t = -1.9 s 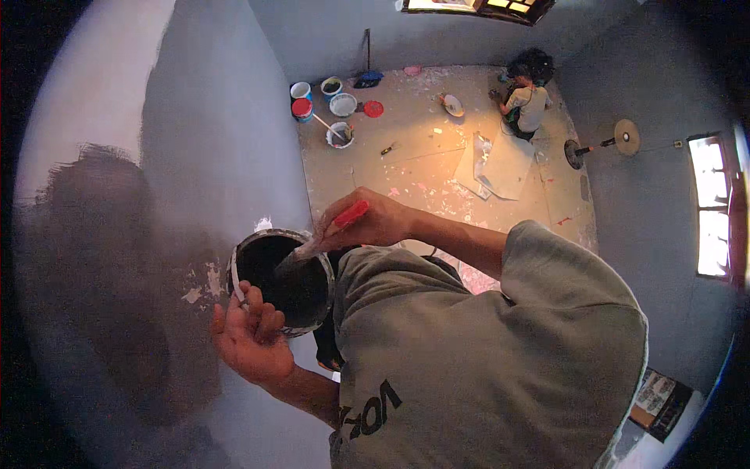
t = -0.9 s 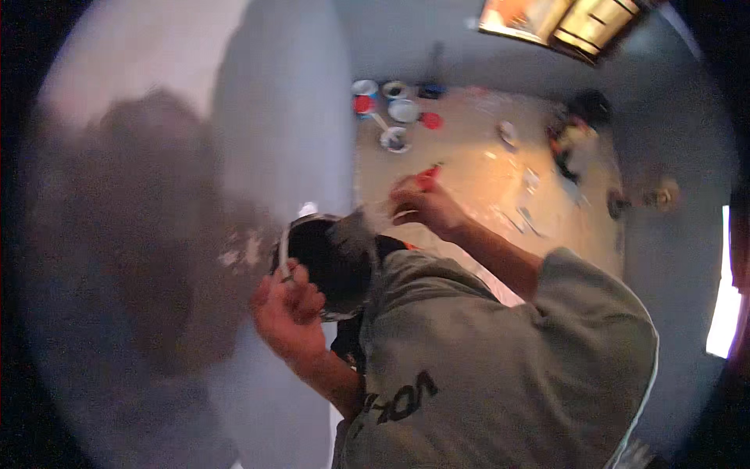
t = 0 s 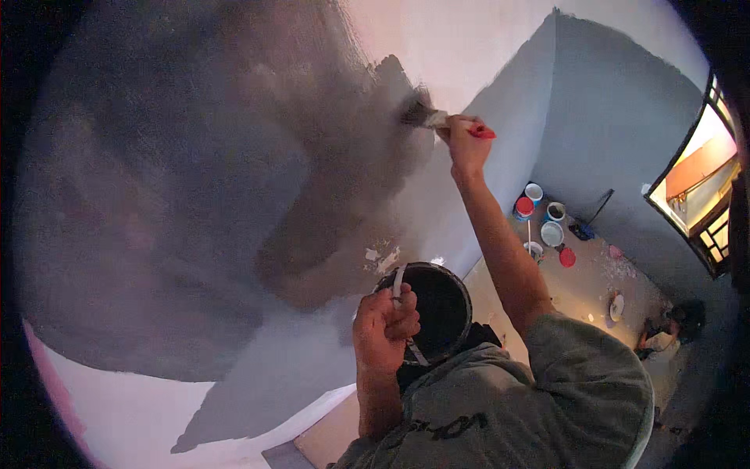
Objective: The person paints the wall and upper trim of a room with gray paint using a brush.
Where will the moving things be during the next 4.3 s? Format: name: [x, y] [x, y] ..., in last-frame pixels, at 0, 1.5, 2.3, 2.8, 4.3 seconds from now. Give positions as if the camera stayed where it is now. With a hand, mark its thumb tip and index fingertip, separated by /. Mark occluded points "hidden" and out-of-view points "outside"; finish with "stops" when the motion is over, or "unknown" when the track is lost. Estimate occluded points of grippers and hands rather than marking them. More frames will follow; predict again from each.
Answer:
red-handled paintbrush: [445, 121] [387, 81] [364, 100] [369, 76] [416, 101]
small bucket of gray paint with white handle: [424, 313] [428, 313] [414, 318] [430, 319] [447, 314]
left hand: [381, 293]/[406, 287] [399, 288]/[420, 284] [390, 293]/[407, 288] [407, 295]/[428, 292] [419, 295]/[433, 292]
right hand: [450, 109]/[451, 111] [387, 90]/[388, 84] [354, 106]/[350, 97] [374, 89]/[371, 79] [416, 99]/[415, 96]

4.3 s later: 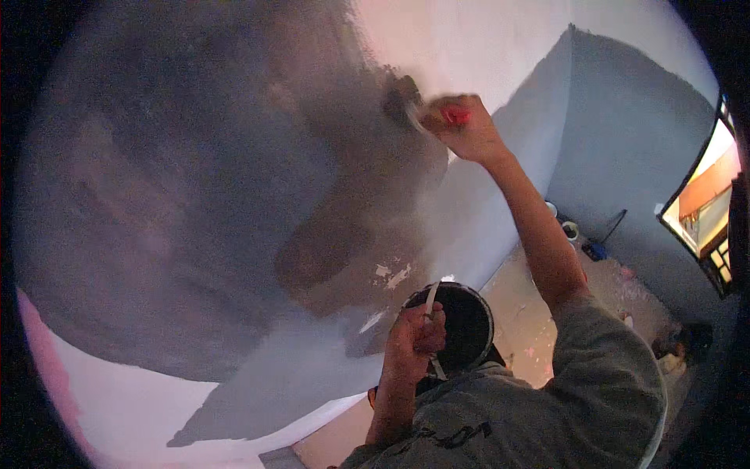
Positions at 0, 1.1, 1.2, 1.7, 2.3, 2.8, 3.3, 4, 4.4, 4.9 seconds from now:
red-handled paintbrush: [427, 115] [458, 184] [467, 160] [478, 139] [474, 161] [405, 260] [441, 333] [405, 402] [417, 376] [426, 379]
small bucket of gray paint with white handle: [446, 329] [440, 336] [439, 335] [448, 325] [433, 335] [395, 361] [364, 393] [361, 401] [371, 394] [376, 393]
left hand: [420, 309]/[434, 306] [411, 313]/[431, 313] [411, 313]/[433, 312] [416, 310]/[438, 308] [417, 318]/[435, 316] [375, 356]/[394, 352] [352, 387]/[367, 385] [352, 405]/[366, 401] stops
right hand: [426, 113]/[425, 109] [456, 182]/[455, 177] [463, 174]/[461, 169] [481, 146]/[477, 149] [478, 157]/[476, 156] [410, 264]/[410, 261] [449, 336]/[447, 326] [400, 404]/[400, 398] [419, 381]/[418, 375] [429, 385]/[425, 379]

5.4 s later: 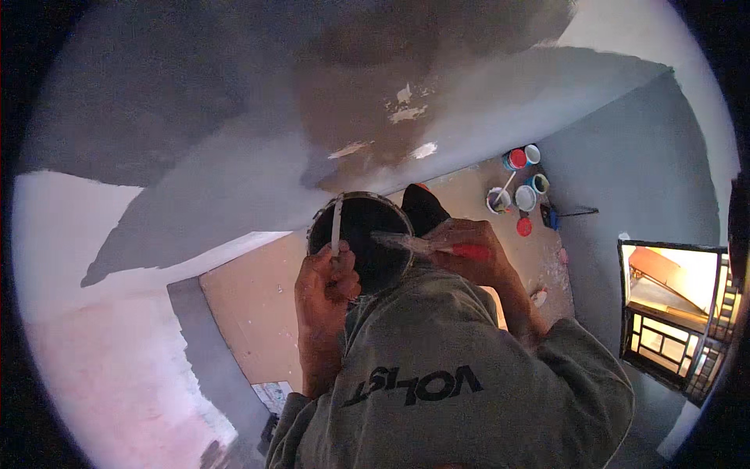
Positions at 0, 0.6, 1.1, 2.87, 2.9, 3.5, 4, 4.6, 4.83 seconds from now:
red-handled paintbrush: [429, 246] [434, 256] [431, 251] [437, 204] [437, 197] [368, 70] [285, 43] [281, 63] [269, 74]
small bucket of gray paint with white handle: [361, 244] [367, 242] [366, 246] [326, 257] [324, 258] [263, 278] [279, 265] [280, 273] [272, 274]
left hand: [320, 249]/[343, 246] [326, 248]/[349, 246] [327, 248]/[350, 247] [309, 244]/[317, 253] [306, 245]/[315, 253] [235, 256]/[245, 252] [242, 245]/[257, 243] [252, 244]/[264, 249] [242, 252]/[254, 253]
right hand: [433, 256]/[432, 245] [440, 270]/[435, 258] [441, 268]/[436, 254] [446, 209]/[440, 198] [450, 198]/[442, 190] [386, 74]/[391, 64] [311, 54]/[279, 45] [311, 75]/[271, 66] [287, 110]/[262, 100]

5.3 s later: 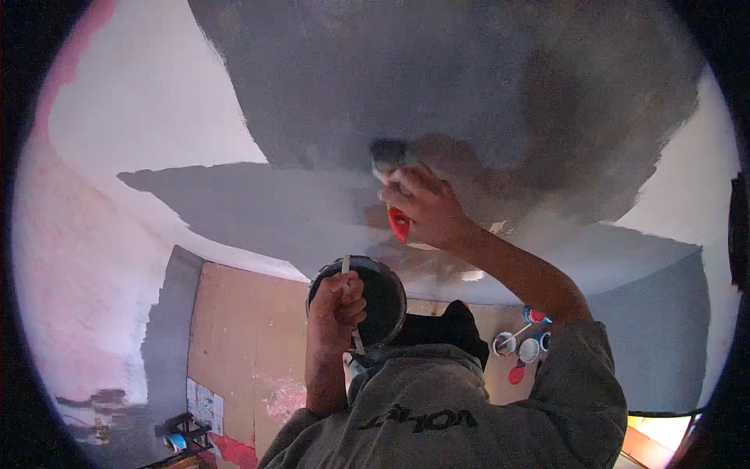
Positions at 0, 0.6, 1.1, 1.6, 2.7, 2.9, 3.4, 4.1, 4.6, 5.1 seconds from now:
red-handled paintbrush: [394, 188] [419, 183] [512, 157] [466, 196] [378, 56] [376, 147] [312, 105] [324, 116] [547, 309] [541, 363]
small bucket of gray paint with white handle: [356, 304] [364, 305] [410, 304] [421, 311] [380, 315] [386, 312] [395, 323] [372, 319] [425, 302] [491, 312]
left hand: [338, 273]/[353, 275] [348, 277]/[361, 280] [395, 277]/[404, 284] [425, 284]/[411, 300] [394, 285]/[382, 303] [403, 288]/[389, 305] [415, 297]/[402, 314] [394, 294]/[384, 310] [417, 279]/[418, 289] [488, 251]/[490, 268]
right hand: [397, 208]/[392, 196] [421, 196]/[419, 188] [527, 158]/[523, 146] [477, 202]/[465, 187] [399, 98]/[384, 83] [388, 166]/[371, 153] [320, 117]/[304, 107] [332, 132]/[322, 123] [546, 305]/[548, 307] [543, 358]/[542, 360]

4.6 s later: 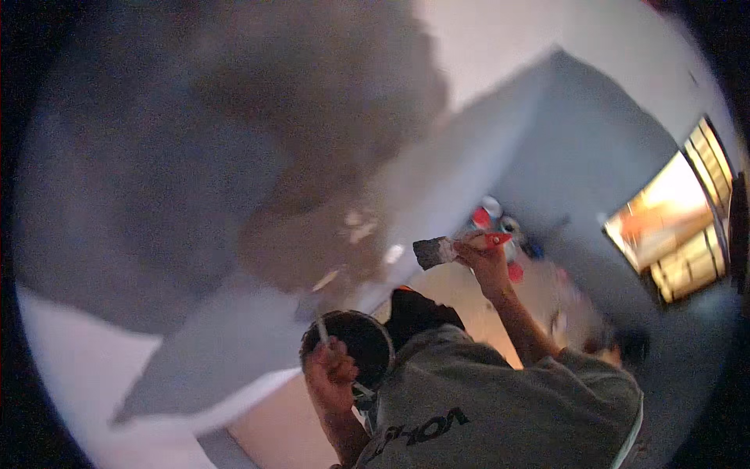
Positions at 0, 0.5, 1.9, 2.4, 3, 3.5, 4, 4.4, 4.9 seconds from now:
red-handled paintbrush: [461, 246] [502, 285] [461, 283] [445, 322] [430, 320] [468, 316] stops
small bucket of gray paint with white handle: [348, 354] [411, 302] [401, 316] [439, 316] [471, 310] [467, 310] stops
left hand: [324, 345]/[333, 350] [349, 275]/[369, 279] [350, 295]/[363, 297] [395, 294]/[405, 292] [445, 300]/[445, 295] [440, 295]/[447, 293] stops
right hand: [456, 245]/[461, 244] [499, 281]/[501, 283] [457, 280]/[460, 281] [446, 330]/[447, 325] [433, 327]/[433, 327] [467, 321]/[467, 319] stops

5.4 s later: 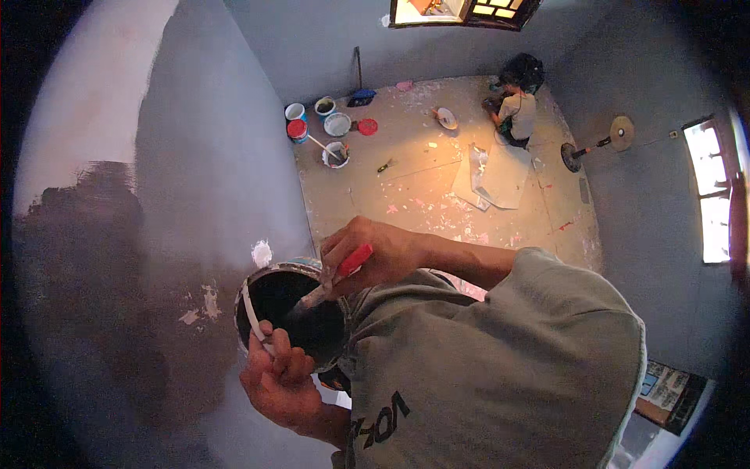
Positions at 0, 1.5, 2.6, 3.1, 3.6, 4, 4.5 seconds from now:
red-handled paintbrush: [328, 281] [334, 275] [331, 219] [188, 162] [171, 151] [164, 172] [167, 173]
small bucket of gray paint with white handle: [294, 318] [294, 319] [257, 337] [200, 349] [187, 343] [193, 325] [195, 320]
left hand: [247, 355]/[262, 325] [247, 353]/[262, 325] [222, 368]/[237, 332] [157, 386]/[171, 353] [155, 378]/[168, 346] [164, 355]/[179, 327] [166, 349]/[183, 323]
right hand: [342, 296]/[333, 289] [349, 288]/[338, 279] [337, 198]/[332, 196] [196, 138]/[196, 147] [164, 141]/[169, 142] [160, 160]/[165, 163] [161, 169]/[169, 171]

